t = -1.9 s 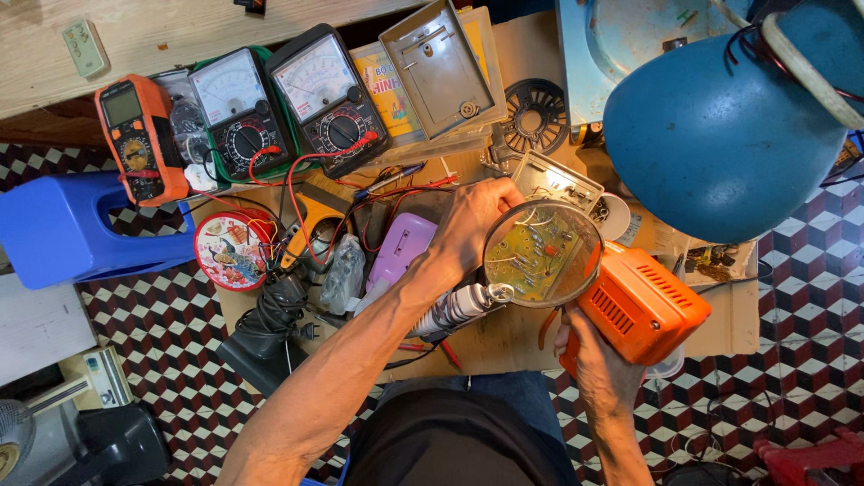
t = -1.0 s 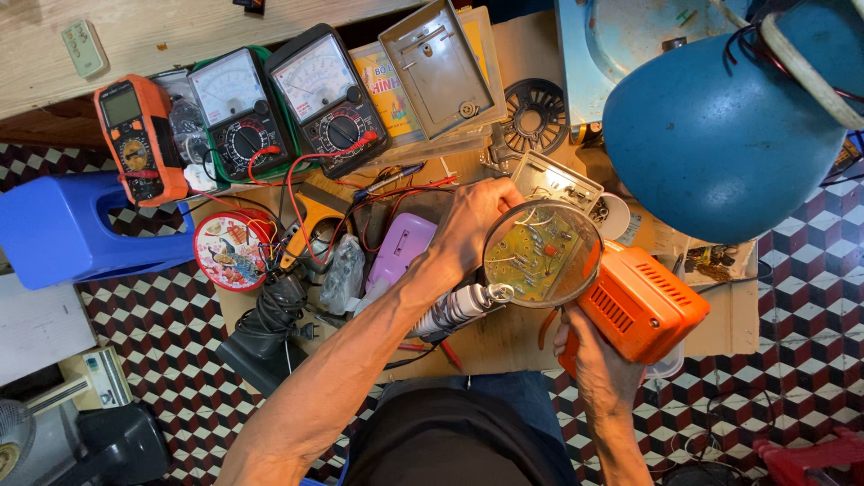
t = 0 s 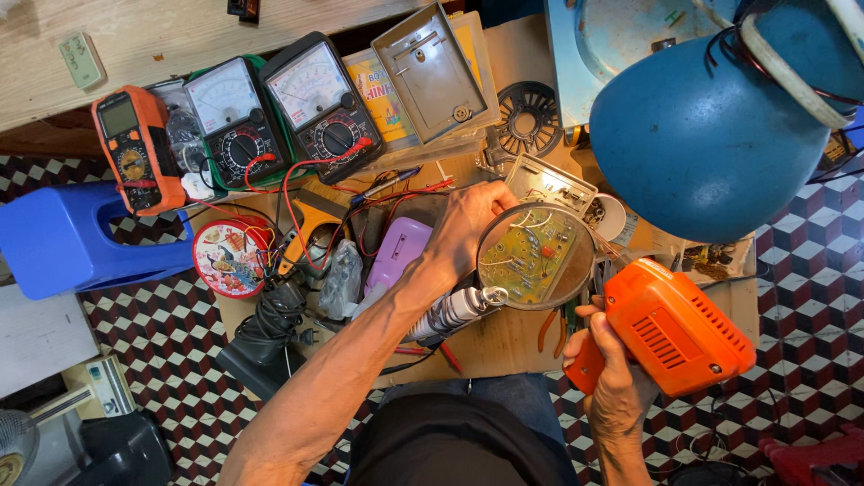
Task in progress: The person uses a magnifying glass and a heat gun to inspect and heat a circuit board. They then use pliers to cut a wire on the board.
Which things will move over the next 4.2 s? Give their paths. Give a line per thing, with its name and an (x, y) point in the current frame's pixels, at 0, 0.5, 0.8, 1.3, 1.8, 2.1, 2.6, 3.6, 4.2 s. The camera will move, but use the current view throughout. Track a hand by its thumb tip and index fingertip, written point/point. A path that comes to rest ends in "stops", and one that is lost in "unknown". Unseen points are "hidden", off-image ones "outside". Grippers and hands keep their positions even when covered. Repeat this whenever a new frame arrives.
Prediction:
orange soldering gun: (667, 328) (654, 322) (649, 319) (638, 313) (634, 309) stops
right hand: (600, 316)/(601, 301) (586, 316)/(581, 312) (582, 315)/(578, 313) (572, 311)/(575, 309) (568, 307)/(567, 306) stops

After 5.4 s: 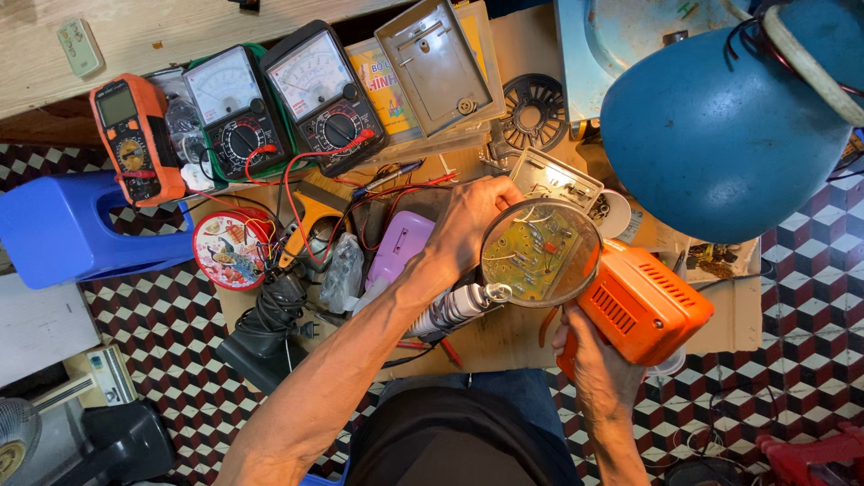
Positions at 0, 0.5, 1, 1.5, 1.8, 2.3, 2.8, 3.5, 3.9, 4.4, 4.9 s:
orange soldering gun: (639, 304) (637, 302) (640, 304) (656, 314) (659, 315) (666, 322) (667, 321) (668, 321) (669, 323) stops
right hand: (570, 304)/(573, 299) (569, 302)/(572, 297) (573, 305)/(575, 298) (586, 308)/(583, 309) (588, 310)/(590, 307) (595, 312)/(587, 312) (596, 314)/(585, 314) (595, 314)/(584, 313) (597, 316)/(586, 314) (599, 319)/(595, 313) (599, 317)/(597, 313)

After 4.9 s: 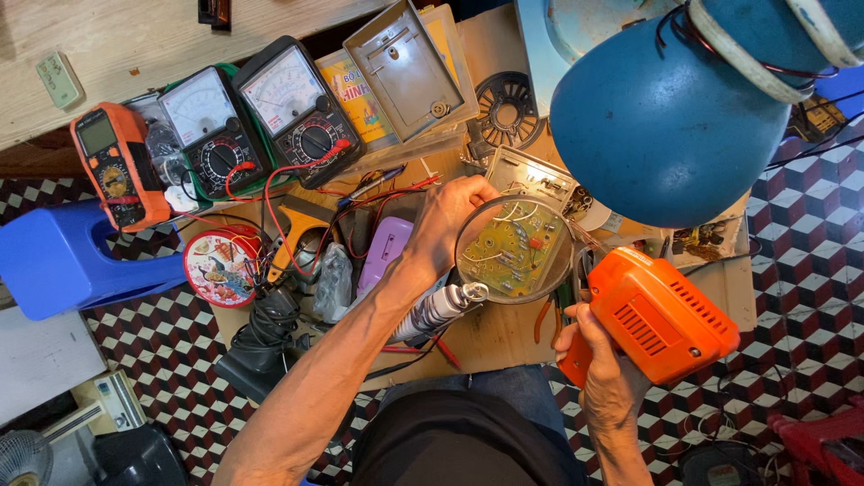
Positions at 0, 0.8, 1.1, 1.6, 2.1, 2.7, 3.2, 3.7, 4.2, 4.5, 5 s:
orange soldering gun: (652, 316) (656, 324) (653, 328) (658, 330) (659, 330) (660, 333) (664, 339) (663, 358) (704, 410) (737, 357) (722, 295)
left hand: (504, 220)/(495, 209) (503, 209)/(496, 205) (506, 208)/(501, 204) (506, 208)/(504, 204) (506, 226)/(501, 203) (505, 225)/(500, 202) (503, 217)/(500, 203) (503, 207)/(494, 213) (470, 206)/(473, 201) (340, 275)/(347, 264) (341, 474)/(343, 450)
right hand: (580, 310)/(578, 305) (588, 316)/(583, 312) (588, 318)/(589, 310) (593, 322)/(596, 306) (591, 320)/(597, 304) (590, 324)/(594, 311) (596, 331)/(601, 315) (600, 349)/(610, 329) (693, 425)/(724, 419) (749, 399)/(800, 396) (735, 333)/(784, 314)

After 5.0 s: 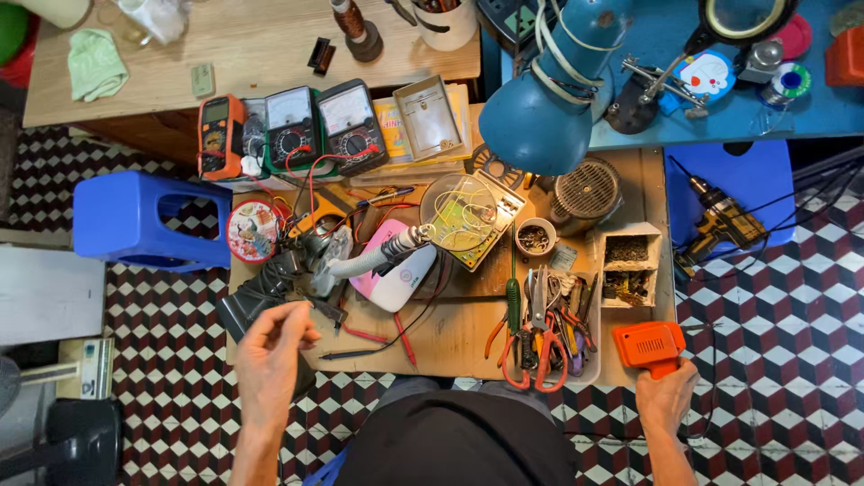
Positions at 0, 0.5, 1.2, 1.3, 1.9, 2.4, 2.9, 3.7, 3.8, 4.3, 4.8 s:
gooseneck magnifying glass: (458, 212) (458, 212) (458, 212) (458, 212) (457, 209) (445, 201) (409, 168) (408, 150) stops
left hand: (301, 310)/(307, 305) (372, 303)/(377, 301) (346, 200)/(354, 202) (367, 193)/(372, 193) (406, 245)/(399, 215) (408, 249)/(390, 241) (398, 228)/(387, 240) (401, 226)/(377, 210) (382, 237)/(347, 202) (441, 239)/(437, 228) (445, 231)/(440, 220)
right hand: (644, 365)/(684, 354) (638, 364)/(661, 359) (500, 242)/(502, 237) (502, 235)/(504, 229) (513, 224)/(506, 222) (520, 250)/(512, 251) (516, 273)/(510, 272) (493, 262)/(495, 260) (497, 249)/(497, 245) (504, 212)/(503, 210) (532, 221)/(518, 221)

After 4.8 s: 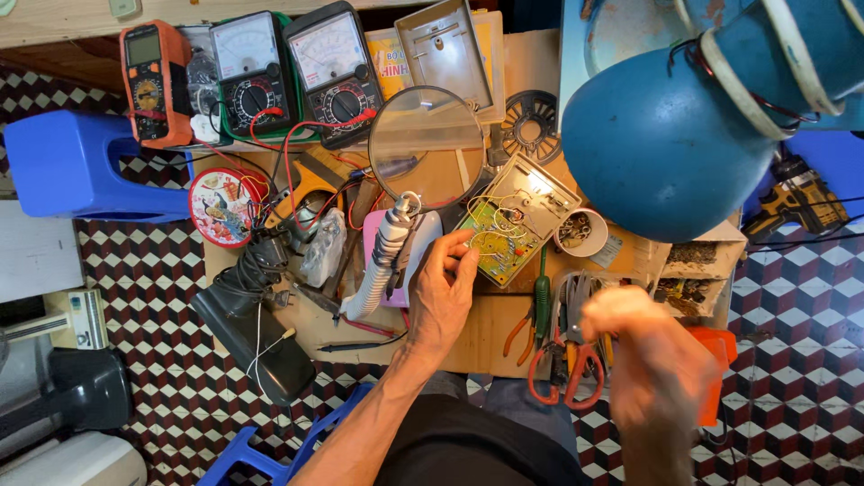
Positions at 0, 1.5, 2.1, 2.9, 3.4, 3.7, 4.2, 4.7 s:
left hand: (475, 254)/(468, 235) (488, 243)/(485, 226) (482, 227)/(475, 211) (489, 219)/(491, 203) (480, 226)/(477, 210) (467, 240)/(453, 222) (481, 237)/(481, 219) (472, 238)/(475, 217)
right hand: (633, 307)/(606, 296) (559, 236)/(553, 226) (564, 220)/(560, 217) (537, 195)/(535, 196) (531, 206)/(534, 204) (542, 216)/(542, 212) (517, 220)/(516, 209) (487, 257)/(484, 244)

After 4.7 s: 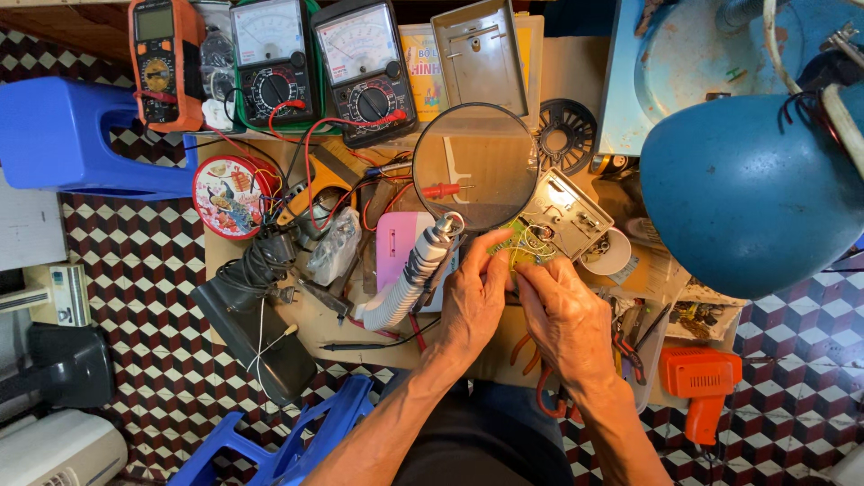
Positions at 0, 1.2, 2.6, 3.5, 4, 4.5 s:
left hand: (504, 256)/(507, 234) (525, 263)/(522, 238) (542, 293)/(518, 212) (559, 304)/(569, 263) (552, 281)/(551, 267) (564, 270)/(559, 255)
right hand: (522, 281)/(520, 266) (589, 274)/(582, 274) (564, 249)/(569, 248) (570, 302)/(573, 290) (584, 267)/(583, 265) (581, 255)/(571, 257)

